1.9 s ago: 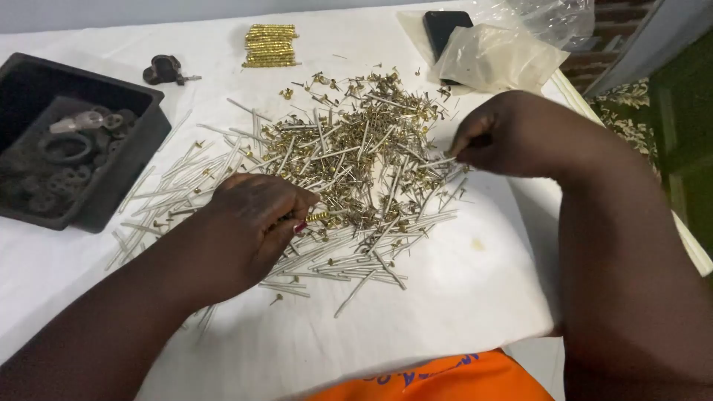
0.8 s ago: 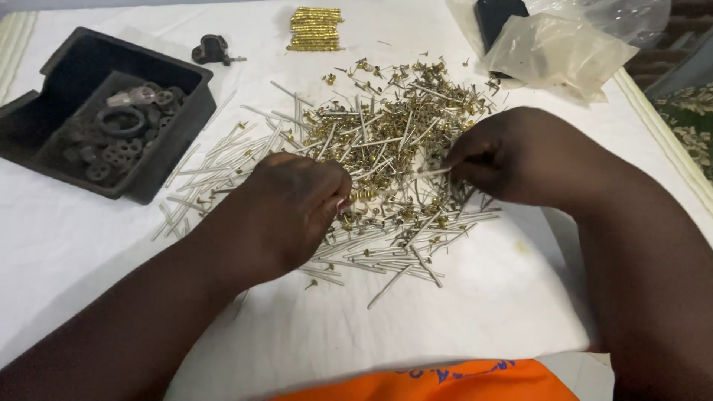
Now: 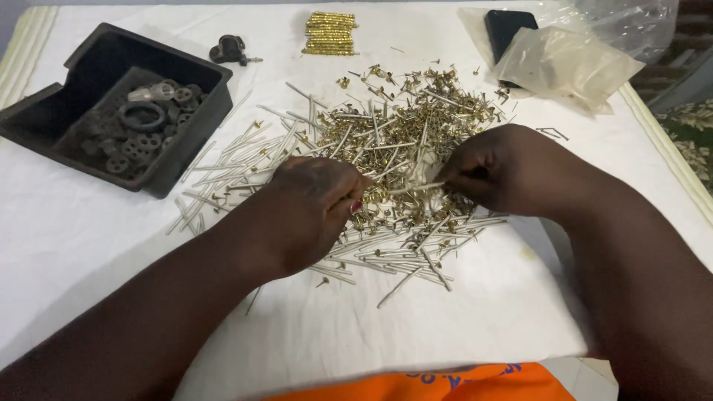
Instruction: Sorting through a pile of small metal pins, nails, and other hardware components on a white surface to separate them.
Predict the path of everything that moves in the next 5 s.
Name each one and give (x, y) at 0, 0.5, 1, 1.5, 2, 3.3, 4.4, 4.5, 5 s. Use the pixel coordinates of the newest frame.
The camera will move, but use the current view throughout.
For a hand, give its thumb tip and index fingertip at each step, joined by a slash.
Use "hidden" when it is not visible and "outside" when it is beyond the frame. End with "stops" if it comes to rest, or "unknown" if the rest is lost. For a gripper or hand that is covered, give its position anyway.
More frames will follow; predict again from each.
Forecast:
rod threaded with gold beads: (374, 194) (378, 208) (370, 189) (380, 223) (371, 198) (375, 209) (343, 164) stops
thin white rod: (419, 187) (449, 139) (442, 143) (440, 168) (436, 193) (421, 188) (430, 140) (421, 177) (456, 126)
left hand: (348, 198)/(348, 211) (351, 210)/(343, 218) (341, 195)/(345, 204) (352, 224)/(343, 233) (345, 203)/(344, 208) (348, 207)/(344, 222) (322, 173)/(322, 184) (321, 170)/(325, 175) (320, 172)/(319, 179)
right hand: (447, 188)/(440, 186) (475, 143)/(467, 137) (464, 147)/(464, 154) (464, 168)/(454, 167) (459, 191)/(444, 192) (444, 188)/(430, 185) (436, 158)/(460, 172) (446, 177)/(444, 175) (486, 130)/(476, 124)

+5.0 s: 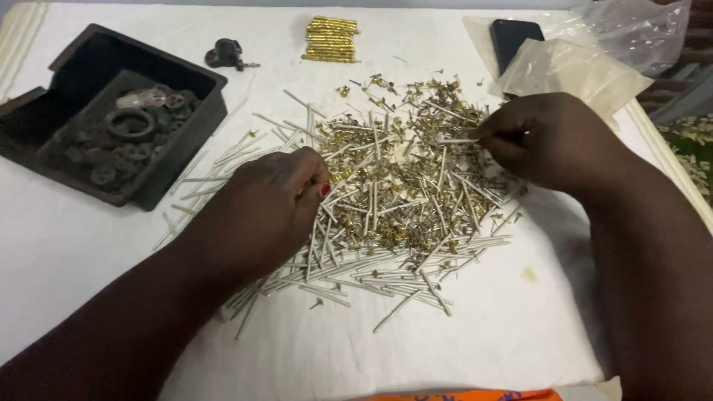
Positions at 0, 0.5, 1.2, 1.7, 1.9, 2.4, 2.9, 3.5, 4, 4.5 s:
rod threaded with gold beads: (339, 178) (336, 173) (335, 175) (332, 176) (329, 176) (326, 178) (327, 175) (334, 173) (329, 171) (320, 155)
thin white rod: (459, 140) (453, 138) (481, 106) (503, 114) (490, 138) (514, 126) (493, 109) (466, 141) (465, 127) (433, 140)
left hand: (317, 188)/(317, 195) (307, 187)/(314, 193) (309, 188)/(313, 194) (307, 188)/(309, 196) (309, 186)/(310, 192) (310, 184)/(305, 194) (312, 182)/(309, 190) (306, 186)/(312, 191) (303, 185)/(307, 187) (294, 171)/(298, 176)
right hand: (490, 146)/(480, 139) (483, 152)/(468, 143) (510, 118)/(495, 106) (532, 129)/(517, 121) (515, 141)/(503, 146) (543, 137)/(523, 133) (512, 116)/(501, 109) (489, 139)/(478, 137) (492, 127)/(490, 130) (458, 133)/(457, 128)

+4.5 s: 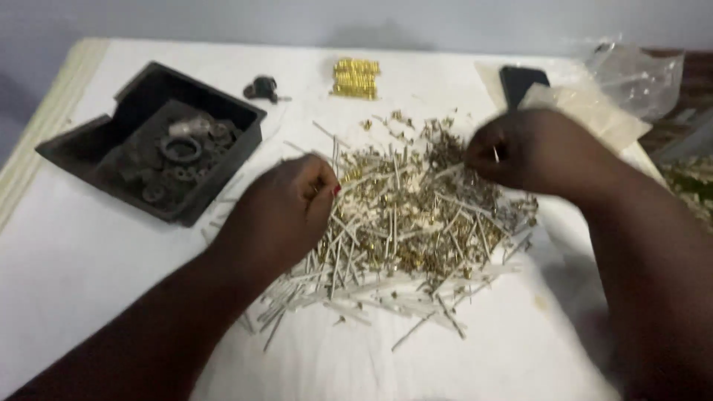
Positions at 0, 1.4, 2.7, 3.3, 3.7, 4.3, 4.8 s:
rod threaded with gold beads: (348, 180) (341, 172) (359, 176) (358, 177) (346, 169) (339, 162) (339, 160)
thin white rod: (449, 170) (427, 127) (383, 164) (376, 166) (425, 99) (409, 181) (425, 120)
left hand: (324, 194)/(327, 198) (321, 185)/(320, 189) (337, 192)/(339, 191) (333, 194)/(337, 197) (334, 181)/(335, 181) (322, 180)/(328, 176) (322, 177)/(326, 177)
right hand: (472, 165)/(471, 160) (441, 128)/(441, 120) (394, 160)/(390, 158) (390, 168)/(386, 161) (434, 110)/(444, 108) (413, 183)/(429, 180) (441, 131)/(443, 127)

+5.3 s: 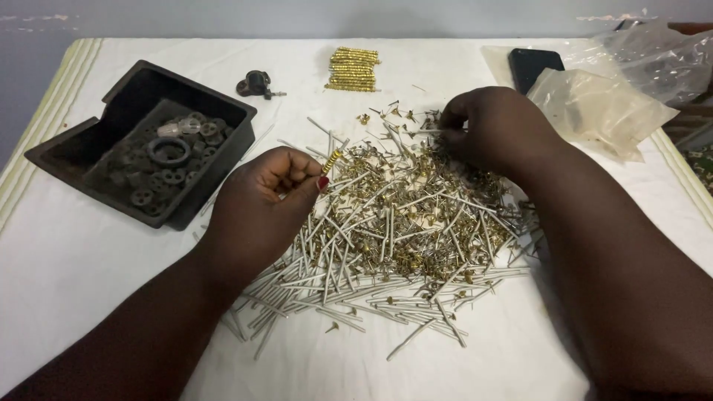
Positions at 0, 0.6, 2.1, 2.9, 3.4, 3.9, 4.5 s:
thin white rod: (424, 131) (421, 120) (434, 139) (391, 182) (405, 203) (403, 215) (418, 219)
right hand: (445, 134)/(448, 134) (426, 125)/(424, 119) (461, 142)/(459, 142) (408, 201)/(407, 186) (423, 209)/(429, 202) (419, 222)/(427, 216) (432, 243)/(432, 221)

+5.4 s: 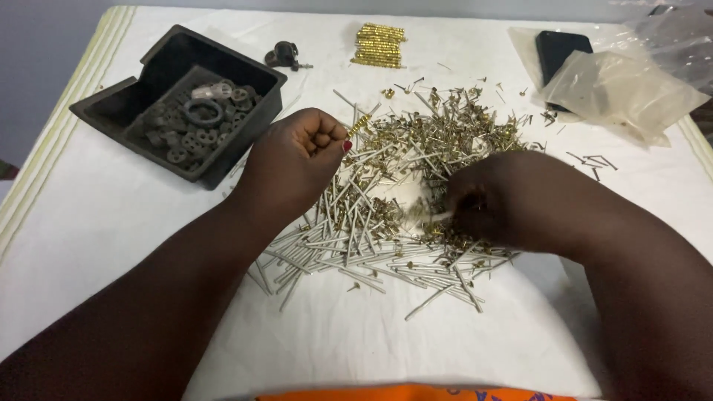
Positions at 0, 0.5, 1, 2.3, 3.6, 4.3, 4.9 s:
rod threaded with gold beads: (359, 126) (360, 126) (361, 127) (363, 127) (346, 102) stops
thin white rod: (440, 216) (420, 220) hidden (424, 182) (410, 219) (357, 218) (368, 233)
left hand: (342, 145)/(343, 148) (340, 146)/(344, 151) (343, 147)/(346, 148) (342, 148)/(346, 147) (333, 123)/(327, 127) stops
right hand: (464, 229)/(455, 220) (437, 225)/(432, 217) (432, 232)/(441, 234) (468, 194)/(445, 183) (442, 228)/(441, 229) (386, 230)/(368, 221) (396, 243)/(385, 236)

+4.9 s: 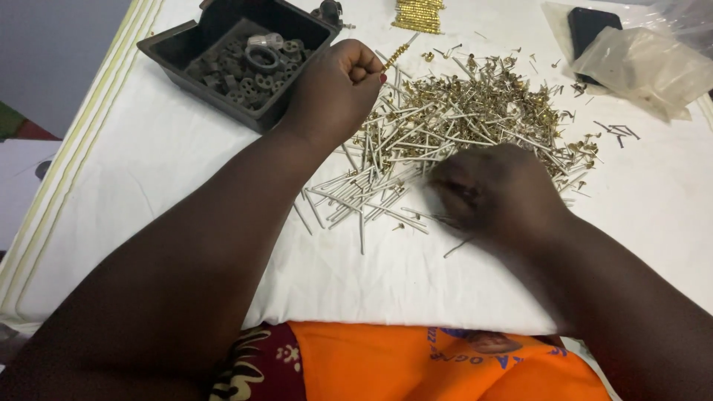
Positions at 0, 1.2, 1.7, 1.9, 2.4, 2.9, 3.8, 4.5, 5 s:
rod threaded with gold beads: (396, 56) (388, 59) (391, 63) (389, 62) (385, 62) (386, 63) (385, 66) (400, 79) (397, 77)
thin white rod: (414, 179) (530, 220) (561, 215) (513, 229) (527, 227) (562, 198) (593, 162) (583, 184) (550, 209)
left hand: (379, 76)/(376, 79) (376, 77)/(369, 82) (377, 81)/(371, 86) (376, 80)/(372, 83) (372, 80)/(368, 81) (373, 82)/(369, 83) (373, 84)/(369, 87) (382, 94)/(384, 97) (382, 92)/(382, 95)
right hand: (441, 188)/(431, 182) (552, 229)/(560, 229) (582, 227)/(582, 225) (538, 243)/(538, 243) (548, 250)/(541, 244) (582, 214)/(576, 213) (612, 173)/(606, 187) (606, 202)/(587, 189) (578, 230)/(568, 223)

